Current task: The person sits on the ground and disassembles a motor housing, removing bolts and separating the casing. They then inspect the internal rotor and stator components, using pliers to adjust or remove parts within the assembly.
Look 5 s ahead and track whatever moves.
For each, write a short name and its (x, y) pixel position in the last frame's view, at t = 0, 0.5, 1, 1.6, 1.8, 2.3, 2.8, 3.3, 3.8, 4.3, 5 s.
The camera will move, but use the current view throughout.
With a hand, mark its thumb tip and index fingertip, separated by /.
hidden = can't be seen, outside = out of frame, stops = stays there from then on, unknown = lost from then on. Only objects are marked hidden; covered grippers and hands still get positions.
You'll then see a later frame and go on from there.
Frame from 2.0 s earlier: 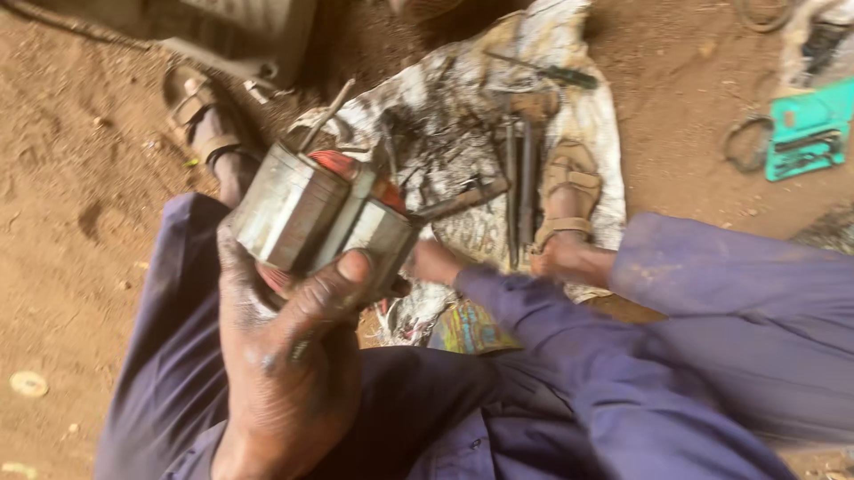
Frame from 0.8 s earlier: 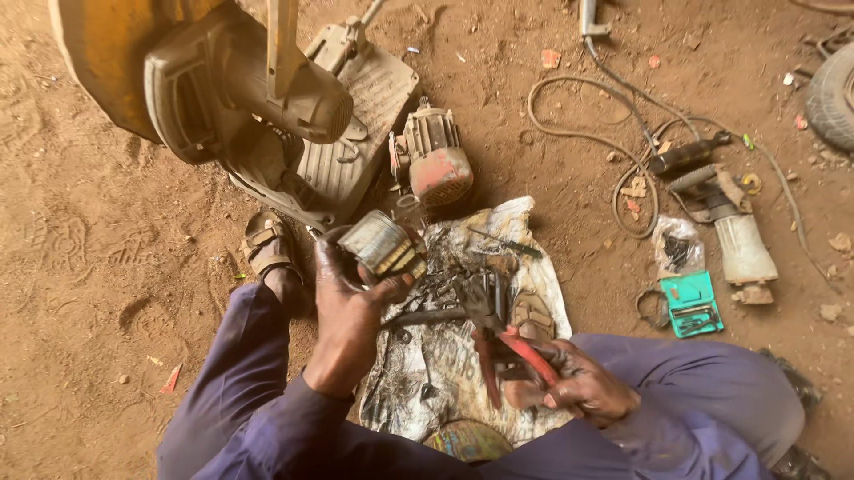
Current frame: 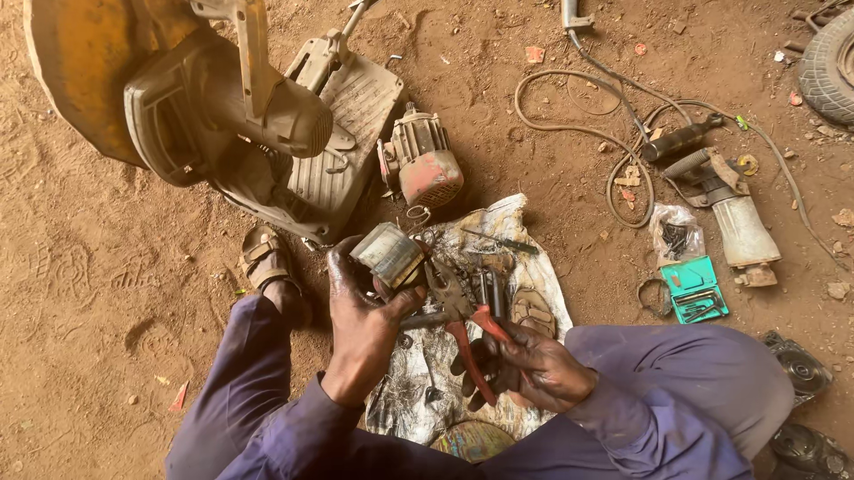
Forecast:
metal motor stator with copper windings: (390, 257) (387, 253) (394, 253) (402, 255) (403, 259) (419, 302) (410, 277) (425, 274) (437, 285) (438, 297) (414, 272)
red-handled pliers: (468, 324) (464, 305) (469, 304) (473, 295) (477, 299) (495, 356) (497, 352) (479, 401) (468, 401) (473, 403) (469, 389)
left hand: (414, 290)/(368, 234) (416, 282)/(368, 242) (425, 285)/(371, 237) (436, 287)/(378, 243) (428, 296)/(370, 243) (419, 340)/(416, 266) (405, 291)/(393, 240) (410, 268)/(403, 238) (427, 293)/(426, 243) (443, 310)/(436, 258) (429, 268)/(398, 243)
right hand: (506, 343)/(472, 319) (462, 372)/(484, 286) (466, 377)/(496, 261) (478, 306)/(508, 264) (474, 305)/(492, 289) (532, 423)/(501, 392) (525, 410)/(489, 368) (542, 457)/(447, 412) (514, 454)/(444, 422) (577, 431)/(513, 394) (494, 430)/(463, 408)

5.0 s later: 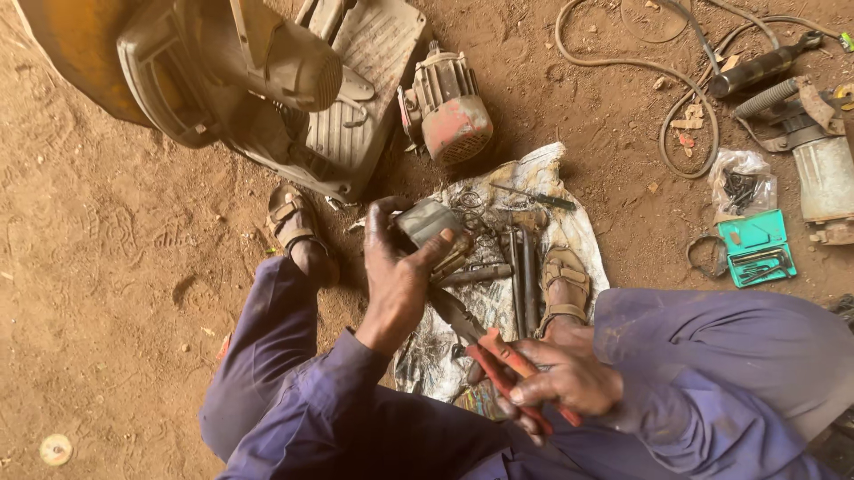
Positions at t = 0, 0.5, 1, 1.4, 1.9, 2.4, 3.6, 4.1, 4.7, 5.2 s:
metal motor stator with copper windings: (431, 235) (433, 240) (445, 246) (436, 228) (418, 199) (427, 198) (421, 200) (415, 202) (426, 215) (425, 223)
red-handled pliers: (491, 353) (503, 355) (496, 355) (487, 353) (473, 292) (478, 283) (483, 292) (469, 304) (486, 322) (508, 322)
left hand: (446, 230)/(414, 203) (437, 232)/(418, 205) (456, 251)/(436, 209) (454, 239)/(419, 200) (417, 189)/(379, 187) (419, 193)/(404, 163) (437, 197)/(400, 171) (439, 194)/(395, 165) (428, 231)/(400, 152) (450, 271)/(405, 174)
right hand: (516, 396)/(485, 371) (567, 394)/(482, 365) (557, 385)/(474, 387) (531, 387)/(480, 384) (481, 325)/(478, 311) (488, 310)/(487, 290) (502, 334)/(498, 317) (493, 343)/(491, 325) (507, 370)/(483, 317) (525, 361)/(503, 296)

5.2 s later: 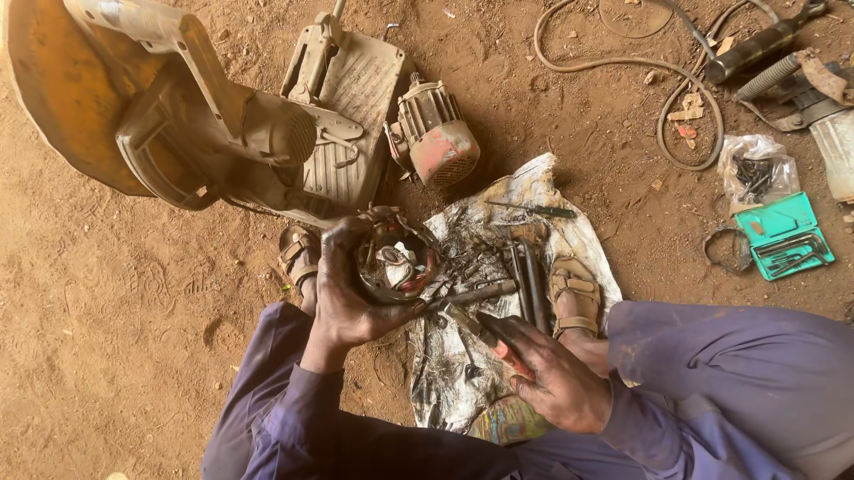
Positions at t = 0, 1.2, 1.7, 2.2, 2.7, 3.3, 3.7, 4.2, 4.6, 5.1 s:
metal motor stator with copper windings: (392, 263) (418, 271) (442, 266) (433, 257) (427, 251) (432, 239) (436, 244) (435, 248) (440, 253) (428, 252)
red-handled pliers: (496, 347) (535, 305) (626, 331) (552, 292) (531, 283) (637, 256) (592, 259) (707, 268) (631, 276) (569, 261)
left hand: (422, 305)/(368, 219) (407, 267)/(412, 241) (417, 237)/(429, 233) (409, 231)/(417, 213) (412, 230)/(415, 197) (418, 220)/(411, 194) (425, 229)/(420, 198) (421, 231)/(419, 203) (429, 237)/(427, 203) (409, 243)/(426, 195)
right hand: (518, 385)/(488, 321) (541, 328)/(533, 287) (540, 317)/(530, 287) (548, 314)/(554, 296) (536, 322)/(532, 300) (606, 284)/(598, 253) (586, 304)/(571, 268) (653, 329)/(656, 297) (590, 312)/(586, 291) (572, 307)/(567, 280)

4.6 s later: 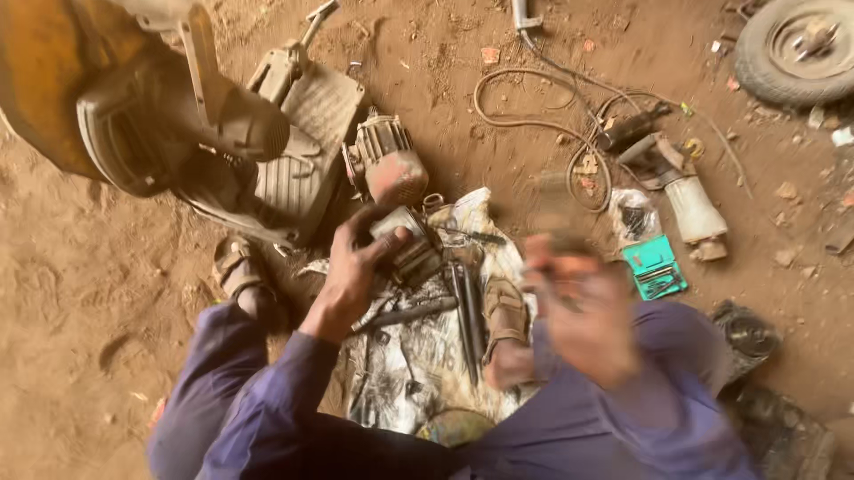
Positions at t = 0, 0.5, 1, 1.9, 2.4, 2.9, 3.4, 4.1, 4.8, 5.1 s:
metal motor stator with copper windings: (406, 247) (403, 236) (396, 257) (394, 269) (392, 283) (395, 283) (394, 285) (398, 288) (395, 288) (391, 289)
red-handled pliers: (560, 260) (509, 263) (486, 288) (428, 346) stops
hammer with metal handle: (472, 304) (472, 304) (472, 304) (472, 288) (480, 282) (459, 278) (460, 261) (437, 279) (462, 253) (443, 282)
left hand: (401, 227)/(394, 205) (392, 222)/(401, 191) (367, 240)/(398, 210) (405, 263)/(402, 262) (411, 298)/(385, 263) (408, 297)/(388, 256) (407, 297)/(390, 259) (405, 298)/(389, 255) (411, 310)/(389, 262) (397, 307)/(393, 256)
right hand: (530, 291)/(528, 273) (511, 302)/(507, 280) (483, 303)/(489, 291) (452, 301)/(474, 281) (472, 288)/(485, 290) (455, 285)/(447, 289) (456, 265)/(448, 274) (435, 274)/(439, 295) (464, 250)/(450, 274) (440, 280)/(447, 302)

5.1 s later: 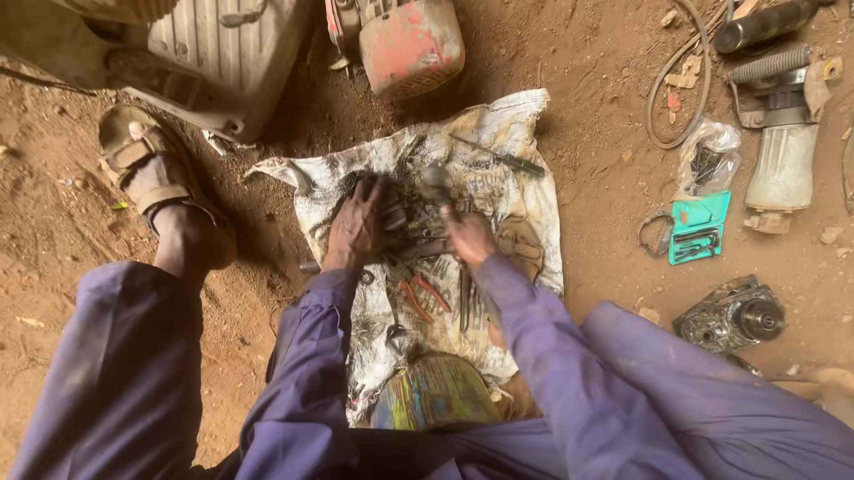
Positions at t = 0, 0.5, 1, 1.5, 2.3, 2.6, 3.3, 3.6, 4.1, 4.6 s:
metal motor stator with copper windings: (378, 209) (378, 214) (382, 208) (388, 199) (395, 202) stops
hammer with metal handle: (450, 213) (481, 222) (483, 215) (492, 261) (456, 194) (462, 219) (467, 178) (440, 213) (444, 211) (446, 205)
left hand: (383, 232)/(384, 163) (404, 217)/(371, 183) (407, 230)/(397, 174) (397, 210)/(384, 159) (386, 189)/(390, 148) (390, 194)/(390, 157) (383, 192)/(396, 155) (383, 190)/(397, 149) (414, 213)/(394, 146) (412, 226)/(394, 159)
right hand: (444, 206)/(448, 233) (468, 203)/(464, 219) (467, 206)/(465, 215) (471, 227)/(463, 219) (460, 198)/(478, 185) (464, 210)/(486, 210) (471, 177)/(477, 200) (447, 200)/(452, 227) (444, 192)/(448, 220) (429, 200)/(443, 242)

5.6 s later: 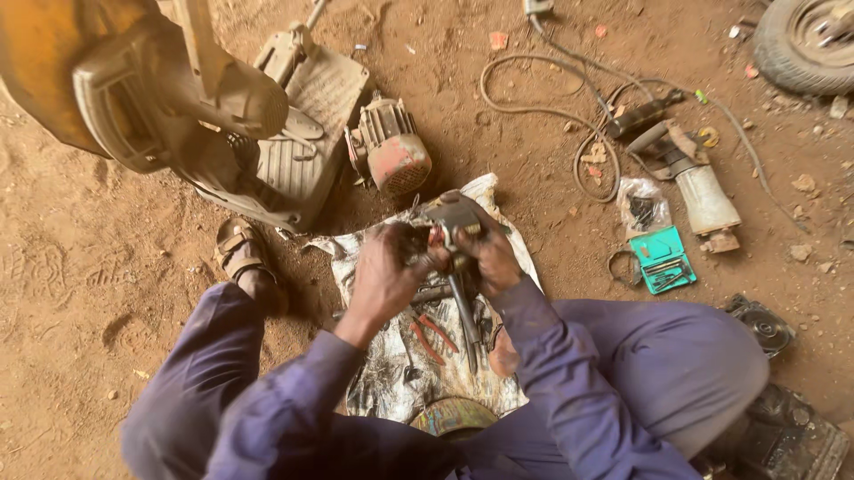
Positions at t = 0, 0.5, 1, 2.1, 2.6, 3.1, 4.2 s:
metal motor stator with copper windings: (450, 229) (485, 264) (537, 279) (543, 307) (531, 317) (530, 309) (528, 305)
left hand: (443, 259)/(417, 241) (473, 293)/(465, 256) (478, 273)/(480, 254) (511, 321)/(559, 275) (493, 347)/(521, 318) (506, 344)/(517, 309) (512, 292)/(516, 257)
right hand: (459, 230)/(451, 206) (492, 272)/(481, 225) (584, 233)/(522, 235) (578, 261)/(544, 274) (554, 289)/(505, 278) (551, 278)/(510, 279) (554, 269)/(528, 255)

